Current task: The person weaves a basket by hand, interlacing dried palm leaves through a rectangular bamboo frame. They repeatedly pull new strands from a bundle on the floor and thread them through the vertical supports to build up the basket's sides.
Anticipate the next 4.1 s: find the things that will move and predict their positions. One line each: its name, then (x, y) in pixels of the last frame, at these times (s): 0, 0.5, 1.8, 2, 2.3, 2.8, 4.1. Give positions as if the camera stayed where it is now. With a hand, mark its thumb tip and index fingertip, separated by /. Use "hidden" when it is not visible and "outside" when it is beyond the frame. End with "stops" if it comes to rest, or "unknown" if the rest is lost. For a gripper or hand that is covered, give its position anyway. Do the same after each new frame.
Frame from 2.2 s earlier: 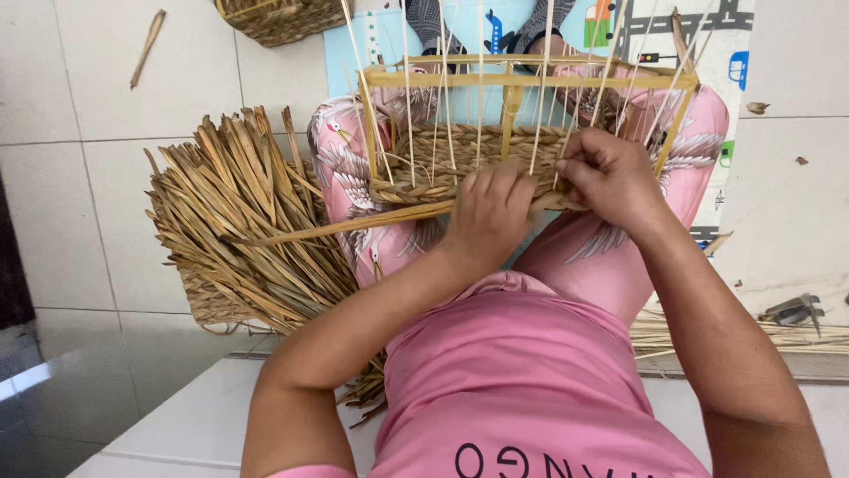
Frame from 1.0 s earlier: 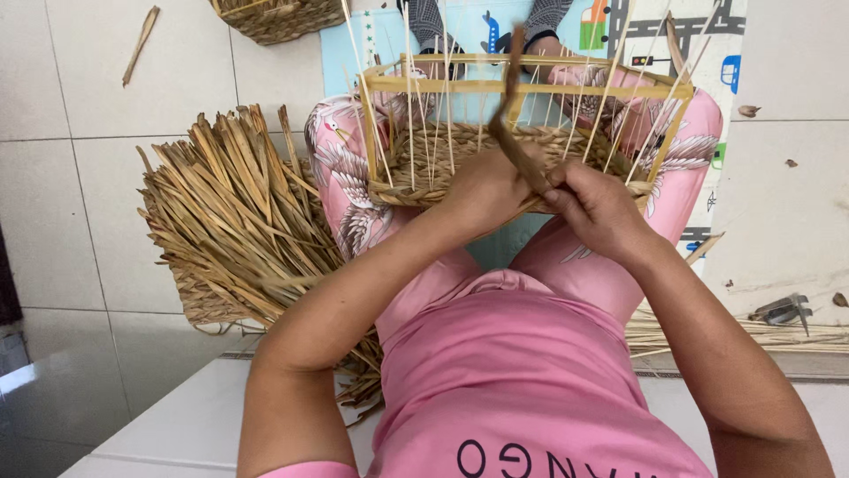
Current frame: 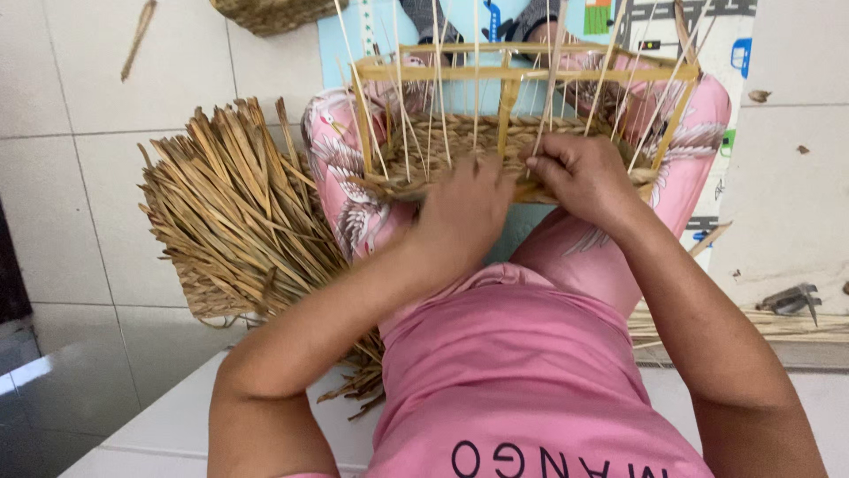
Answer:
long dried palm strand with dark tip: (416, 194) (326, 168) (532, 32) (538, 49) (555, 59) (627, 76) (428, 182)
left hand: (487, 207)/(489, 188) (485, 177)/(481, 161) (482, 154)/(489, 120) (482, 164)/(480, 139) (477, 185)/(475, 170) (471, 246)/(473, 229) (361, 198)/(362, 182)
right hand: (529, 163)/(530, 158) (507, 181)/(516, 168) (513, 169)/(524, 137) (514, 170)/(527, 117) (516, 159)/(535, 107) (481, 184)/(501, 178) (550, 168)/(550, 149)

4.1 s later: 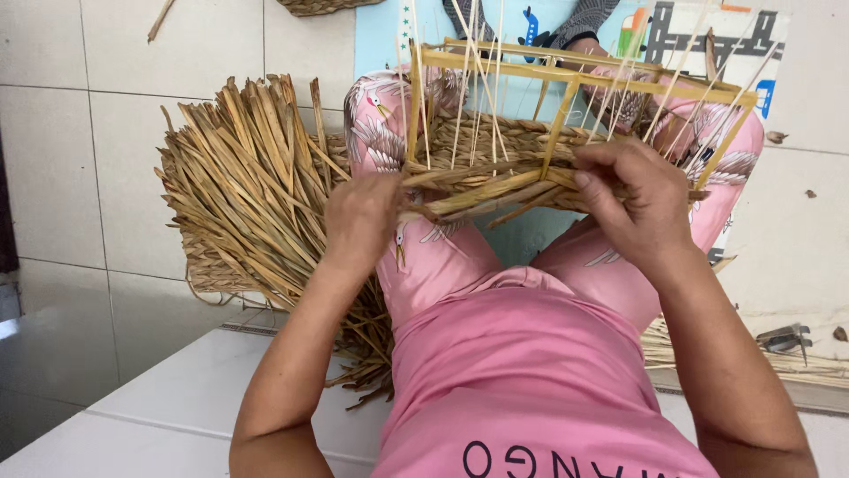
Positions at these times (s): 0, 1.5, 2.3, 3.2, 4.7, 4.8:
long dried palm strand with dark tip: (458, 177) (319, 217) (493, 233) (488, 238) (408, 281) (408, 281)
left hand: (386, 185)/(388, 169) (502, 172)/(503, 165) (517, 188)/(513, 183) (483, 189)/(489, 179) (377, 193)/(382, 184) (404, 198)/(407, 188)
right hand: (583, 176)/(585, 157) (547, 182)/(550, 163) (535, 196)/(534, 183) (528, 164)/(526, 166) (593, 187)/(594, 155) (575, 185)/(576, 177)

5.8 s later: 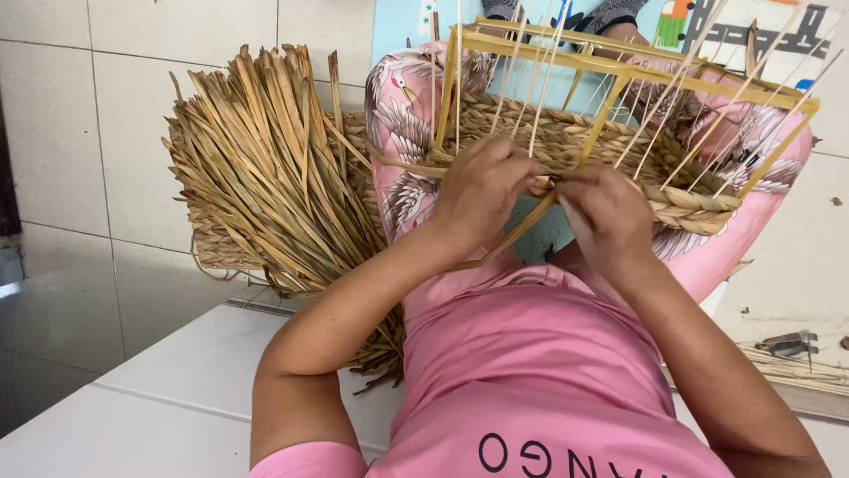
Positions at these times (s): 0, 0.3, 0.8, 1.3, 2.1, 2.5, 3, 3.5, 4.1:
long dried palm strand with dark tip: (504, 243) (447, 223) (362, 193) (337, 141) (373, 76) (381, 135) (392, 134) (376, 126) (382, 130)
flat tan dried palm strand: (424, 170) (427, 174) hidden hidden hidden (503, 214) (524, 199) (518, 169) (463, 128)
left hand: (535, 185)/(537, 176) (548, 185)/(547, 160) (514, 176)/(511, 170) (518, 169)/(516, 154) (544, 214)/(543, 196) (483, 177)/(495, 166) (513, 221)/(506, 197) (488, 152)/(495, 146) (502, 185)/(507, 170)
right hand: (559, 194)/(562, 188) (558, 193)/(562, 192) (563, 159)/(568, 159) (536, 173)/(545, 163) (534, 178)/(537, 172) (542, 159)/(540, 155) (541, 159)/(537, 153) (552, 158)/(559, 151) (521, 174)/(533, 160)

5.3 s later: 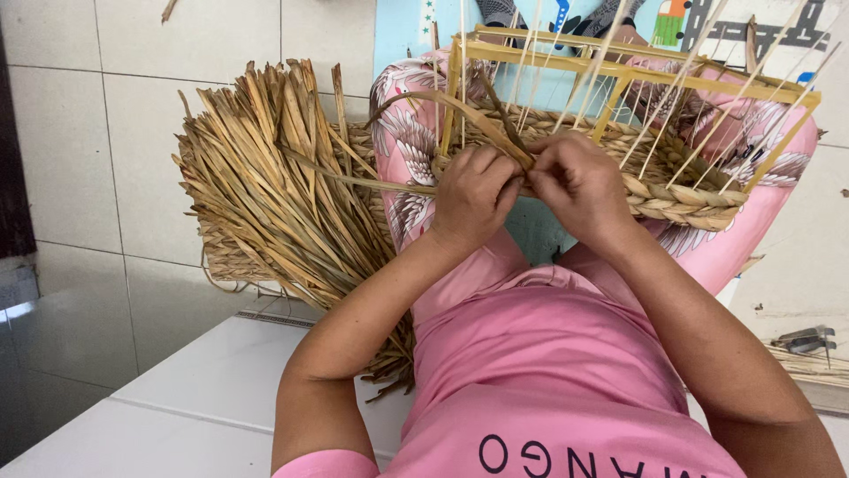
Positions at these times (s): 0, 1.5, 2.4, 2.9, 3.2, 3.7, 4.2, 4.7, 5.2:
rectangular woven basket with bamboo frame: (610, 130) (612, 132) (621, 141) (623, 140) (623, 141) (623, 140) (626, 139) (625, 139) (632, 140)
long dried palm strand with dark tip: (371, 183) (382, 187) (500, 208) (323, 178) (366, 74) (396, 92) (346, 156) (384, 161) (340, 163)
flat tan dried palm strand: (467, 114) (448, 165) (471, 185) hidden hidden hidden (468, 211) hidden hidden
left hand: (519, 180)/(513, 172) (498, 199)/(512, 194) (486, 221)/(485, 203) (470, 168)/(457, 158) (476, 182)/(471, 175) (482, 182)/(495, 186) (463, 176)/(455, 169) (472, 203)/(470, 188) (455, 161)/(449, 158)
right hand: (533, 173)/(544, 168) (516, 167)/(521, 163) (517, 162)/(513, 159) (494, 186)/(511, 169) (493, 173)/(505, 165) (493, 168)/(503, 158) (503, 155)/(502, 152) (500, 156)/(502, 154) (470, 180)/(486, 170)

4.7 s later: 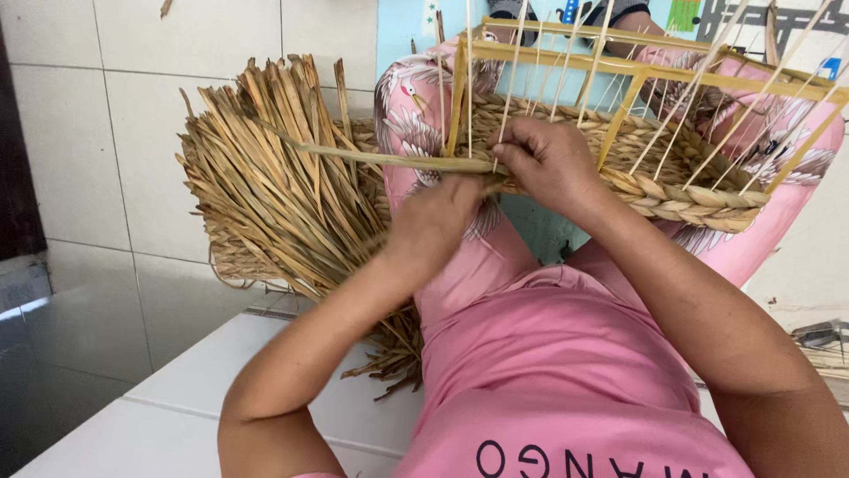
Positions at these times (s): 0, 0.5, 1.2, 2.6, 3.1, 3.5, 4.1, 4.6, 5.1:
rectangular woven basket with bamboo frame: (624, 130) (631, 131) (626, 128) (601, 129) (603, 126) (604, 128) stops
long dried palm strand with dark tip: (378, 158) (333, 161) (415, 246) (407, 244) (416, 238) (423, 233) (451, 205) (454, 202) (456, 200)
flat tan dried palm strand: hidden hidden (421, 151) (380, 155) stops
golden dried palm strand: hidden hidden hidden hidden hidden hidden (471, 149) (477, 176) (345, 261)
left hand: (469, 199)/(466, 184) (450, 156)/(444, 153) (477, 155)/(475, 142) (317, 172)/(312, 177) (325, 138)/(327, 144) (357, 146)/(347, 148) (407, 220)/(418, 222) (459, 221)/(454, 225) (463, 210)/(453, 169)
right hand: (496, 150)/(498, 148) (465, 176)/(482, 164) (479, 176)/(488, 168) (492, 155)/(502, 123) (511, 164)/(512, 149) (508, 176)/(508, 165) (506, 149)/(493, 152) (478, 200)/(470, 188) (487, 175)/(478, 168)

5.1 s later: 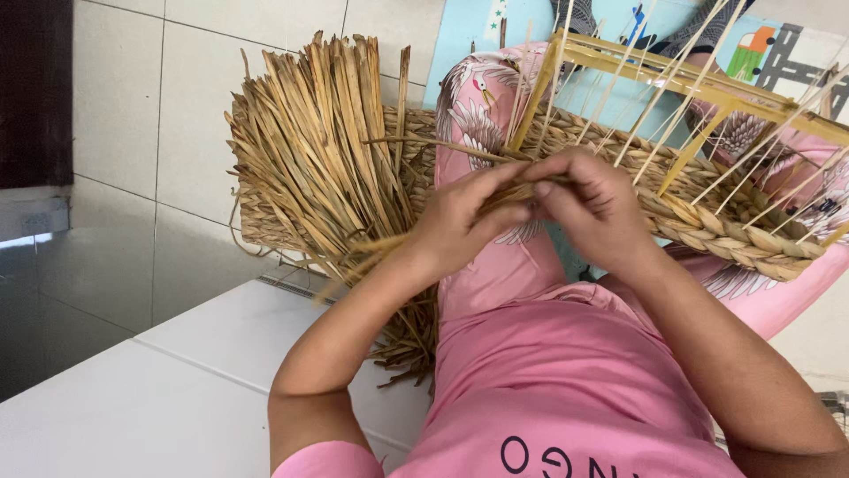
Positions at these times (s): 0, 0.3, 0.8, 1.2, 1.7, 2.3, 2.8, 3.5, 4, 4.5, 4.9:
long dried palm strand with dark tip: (506, 202) (507, 201) hidden hidden hidden (320, 147) (457, 66) (570, 58) (534, 73) (483, 90) (421, 141)
golden dried palm strand: (391, 243) (381, 206) (392, 183) (395, 188) (395, 205) (356, 196) (378, 173) (392, 164) (388, 167) (451, 176) (423, 175)
left hand: (519, 211)/(516, 171) (512, 180)/(512, 171) (524, 185)/(529, 162) (520, 165)/(517, 153) (523, 188)/(512, 166) (499, 164)/(484, 154) (496, 162)/(494, 159) (525, 104)/(529, 86) (475, 119)/(473, 112) (440, 120)/(440, 92) (349, 102)/(360, 107)
right hand: (545, 182)/(537, 173) (564, 164)/(560, 154) (540, 203)/(539, 194) (542, 180)/(543, 173) (545, 151)/(553, 158) (540, 151)/(555, 140) (520, 157)/(527, 148) (519, 151)/(529, 149) (522, 158)/(521, 129) (522, 167)/(511, 119) (523, 168)/(507, 131)

